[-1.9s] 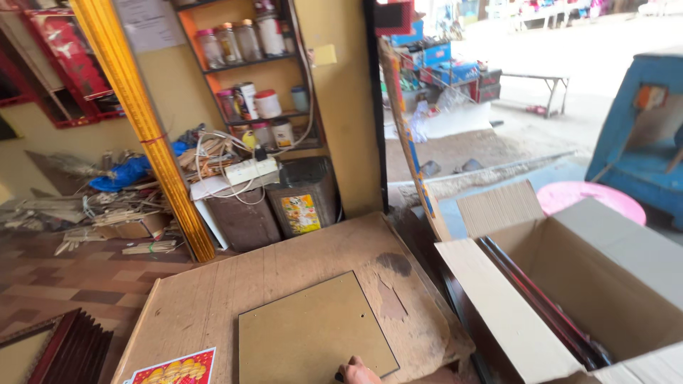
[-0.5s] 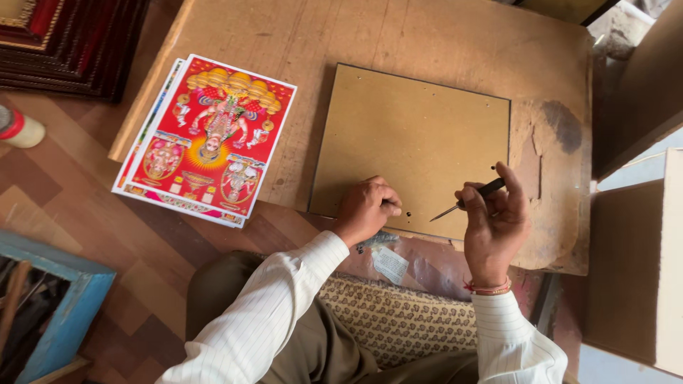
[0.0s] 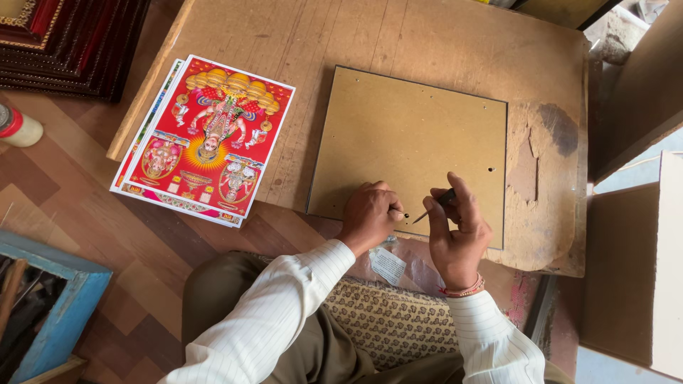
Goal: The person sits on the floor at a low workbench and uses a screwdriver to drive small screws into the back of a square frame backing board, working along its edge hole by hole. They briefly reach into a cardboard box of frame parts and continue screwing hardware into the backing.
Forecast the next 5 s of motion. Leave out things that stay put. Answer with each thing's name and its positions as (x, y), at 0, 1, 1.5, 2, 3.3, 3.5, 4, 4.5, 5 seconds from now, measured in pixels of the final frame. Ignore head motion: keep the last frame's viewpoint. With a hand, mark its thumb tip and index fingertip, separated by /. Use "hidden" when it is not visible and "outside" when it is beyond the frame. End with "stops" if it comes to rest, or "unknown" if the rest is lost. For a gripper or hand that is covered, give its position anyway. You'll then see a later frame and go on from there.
black-handled screwdriver: (439, 204) (428, 195) (427, 191) (429, 192) (429, 208) (432, 210) (424, 210) (424, 210) (426, 216)
left hand: (398, 211)/(393, 216) (408, 209)/(406, 204) (412, 211)/(410, 205) (413, 212)/(411, 206) (393, 215)/(401, 217) stops
right hand: (432, 201)/(452, 176) (423, 195)/(433, 171) (426, 192)/(435, 164) (427, 192)/(434, 167) (426, 203)/(446, 191) (425, 206)/(447, 197) (422, 213)/(439, 185) (417, 211)/(437, 189) (417, 209)/(436, 200)

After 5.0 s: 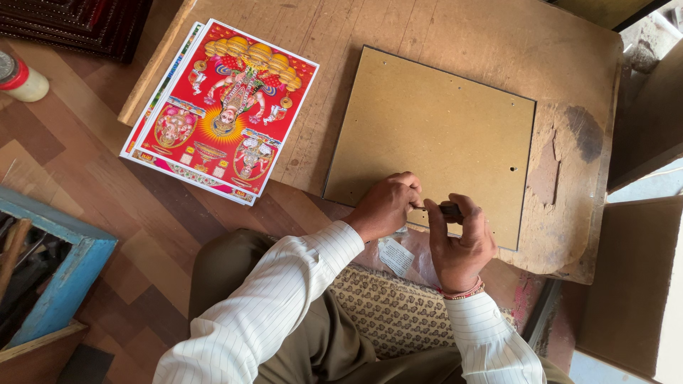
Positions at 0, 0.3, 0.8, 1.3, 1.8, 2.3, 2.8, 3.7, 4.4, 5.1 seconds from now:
left hand: (407, 207)/(416, 208) (410, 204)/(414, 206) (406, 202)/(411, 206) (409, 201)/(412, 205) (410, 202)/(416, 204) (407, 200)/(416, 205) (411, 201)/(418, 204) (411, 201)/(416, 206) (433, 209)/(428, 206) (429, 211)/(432, 206)
right hand: (432, 202)/(454, 195) (436, 205)/(451, 180) (438, 200)/(453, 175) (441, 200)/(453, 179) (440, 200)/(456, 188) (435, 196)/(464, 180) (440, 195)/(459, 189) (438, 198)/(454, 171) (439, 195)/(450, 174) (429, 195)/(443, 193)

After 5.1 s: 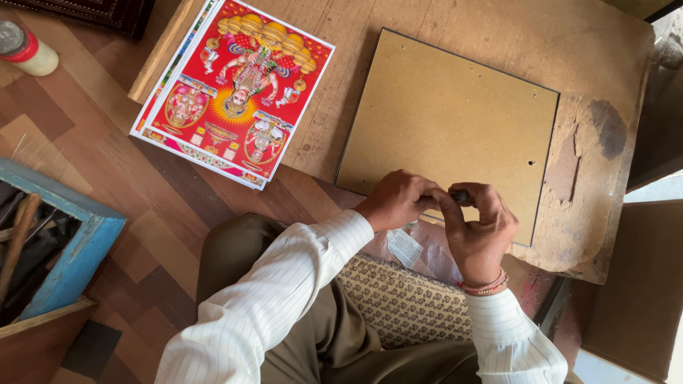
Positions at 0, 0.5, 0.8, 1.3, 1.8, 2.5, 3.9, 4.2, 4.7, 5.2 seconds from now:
black-handled screwdriver: (455, 196) (461, 193) (454, 191) (454, 185) (450, 187) (453, 190) (466, 187) (458, 189) (456, 191) (465, 191)
right hand: (442, 187)/(457, 185) (444, 187)/(464, 188) (454, 190)/(458, 175) (453, 186)/(460, 168) (449, 189)/(455, 169) (454, 189)/(458, 178) (454, 184)/(471, 176) (462, 188)/(464, 162) (457, 189)/(461, 171) (455, 188)/(470, 169)

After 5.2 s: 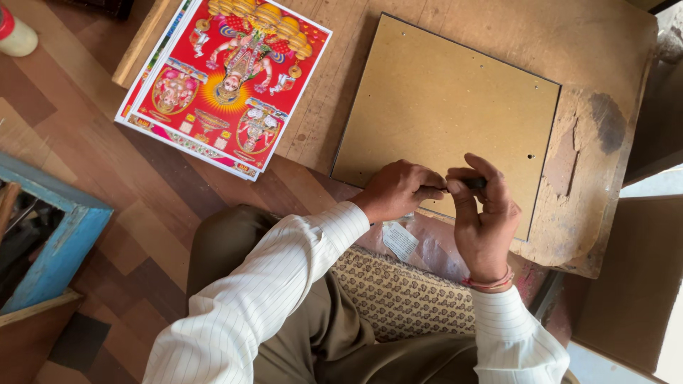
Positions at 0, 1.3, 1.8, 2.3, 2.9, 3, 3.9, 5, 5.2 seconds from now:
square tan backing board: (449, 124) (449, 124) (449, 124) (433, 120) (426, 117) (424, 116) (414, 114) (408, 112) (416, 108)
black-handled screwdriver: (463, 185) (546, 233) (518, 223) (475, 221) (466, 217) (465, 217) (462, 215) (468, 213) (520, 209)
left hand: (444, 197)/(441, 190) (357, 209)/(364, 208) (358, 206)/(358, 208) (401, 226)/(403, 224) (424, 207)/(424, 208) (423, 208)/(425, 207) (423, 207)/(423, 205) (427, 203)/(425, 201) (430, 202)/(428, 201)
right hand: (453, 182)/(468, 163) (514, 220)/(523, 210) (494, 209)/(501, 204) (452, 216)/(458, 223) (441, 220)/(449, 227) (440, 219)/(449, 226) (438, 218)/(447, 224) (447, 211)/(459, 213) (506, 203)/(526, 183)

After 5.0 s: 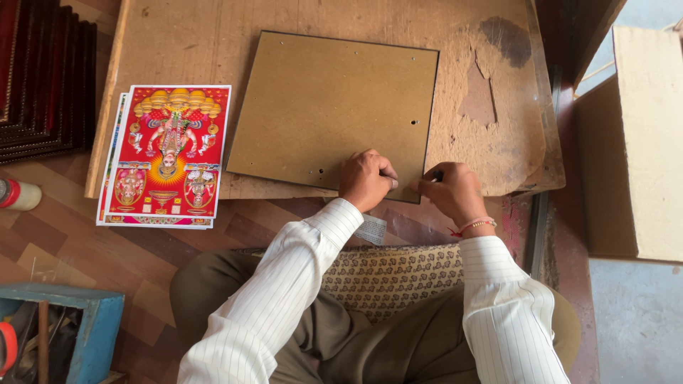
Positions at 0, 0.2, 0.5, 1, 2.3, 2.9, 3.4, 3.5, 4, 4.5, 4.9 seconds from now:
black-handled screwdriver: (435, 176) (470, 151) (446, 163) (435, 165) (422, 156) (422, 159) (423, 157) (430, 156) (425, 157) stops
left hand: (395, 184)/(391, 182) (398, 181)/(394, 181) (401, 174)/(398, 174) (397, 191)/(397, 182) (420, 173)/(419, 166) stops
right hand: (414, 183)/(429, 179) (453, 152)/(466, 126) (431, 154)/(446, 123) (428, 155)/(436, 133) (420, 157)/(421, 132) (422, 159)/(422, 139) (424, 166)/(430, 145) (419, 162)/(429, 147) (418, 159)/(427, 146) (418, 162)/(424, 153) (416, 164)/(423, 150)

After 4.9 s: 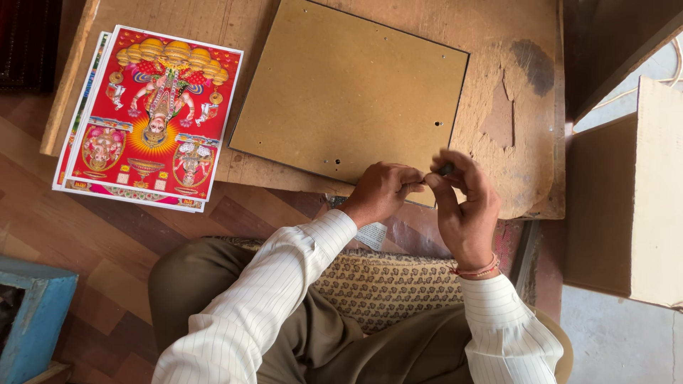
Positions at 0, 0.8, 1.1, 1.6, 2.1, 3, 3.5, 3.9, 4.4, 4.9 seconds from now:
right hand: (433, 177)/(443, 163) (431, 174)/(444, 157) (428, 174)/(440, 151) (434, 171)/(434, 154) (421, 169)/(442, 168) (427, 170)/(437, 158) (431, 173)/(433, 160) (430, 170)/(439, 154) (430, 171)/(435, 146) (433, 170)/(433, 163)

